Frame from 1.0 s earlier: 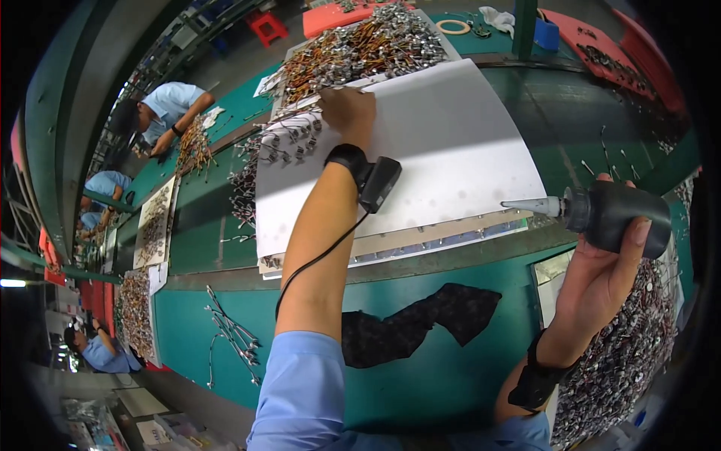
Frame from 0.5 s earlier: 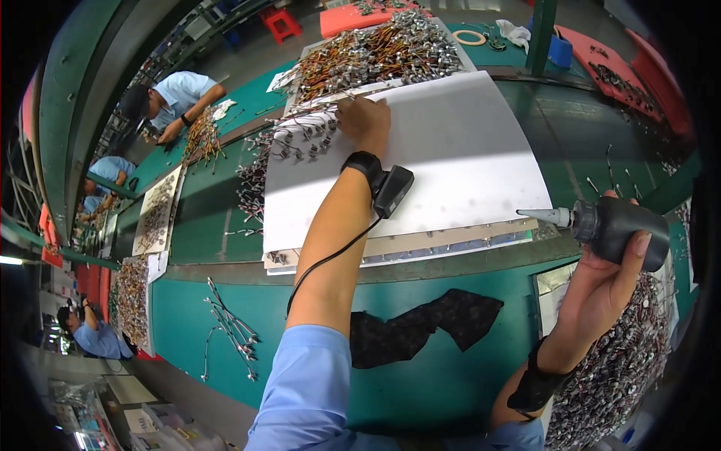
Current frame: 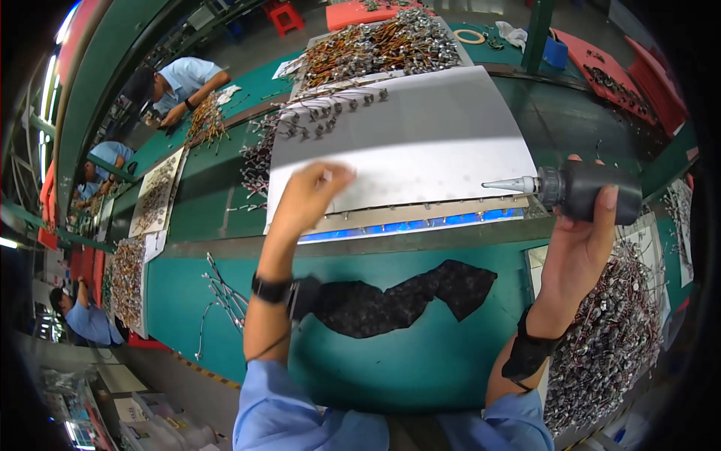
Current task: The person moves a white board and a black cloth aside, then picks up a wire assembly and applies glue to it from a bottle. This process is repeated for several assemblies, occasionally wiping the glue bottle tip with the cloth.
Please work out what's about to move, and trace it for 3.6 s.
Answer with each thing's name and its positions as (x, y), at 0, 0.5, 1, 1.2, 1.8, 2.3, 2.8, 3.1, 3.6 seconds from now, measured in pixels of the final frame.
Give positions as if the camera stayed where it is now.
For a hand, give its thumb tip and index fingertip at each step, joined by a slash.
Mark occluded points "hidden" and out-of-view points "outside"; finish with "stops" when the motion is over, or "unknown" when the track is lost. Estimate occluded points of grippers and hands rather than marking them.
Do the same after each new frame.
dark gray glue bottle: (584, 191) (439, 225) (382, 260) (379, 263) (372, 268) (390, 268) (472, 213) (432, 213) (424, 250)
black cloth: (400, 302) (390, 302) (373, 313) (383, 311) (400, 309) (383, 318) (363, 314) stops
wire assembly with metal end: (235, 295) (235, 295) (235, 295) (235, 295) (235, 295) (235, 295) (235, 295) (237, 297) (251, 252)
left hand: (347, 178)/(341, 174) (332, 296)/(324, 289) (321, 288)/(334, 294) (332, 299)/(342, 297) (333, 300)/(345, 308) (324, 299)/(325, 289) (245, 333)/(242, 332) (254, 309)/(245, 308) (268, 286)/(268, 272)
right hand: (615, 191)/(598, 161) (459, 212)/(449, 192) (378, 256)/(384, 243) (372, 262)/(377, 253) (348, 288)/(372, 251) (360, 292)/(385, 254) (476, 216)/(480, 173) (446, 214)/(446, 165) (431, 264)/(438, 192)

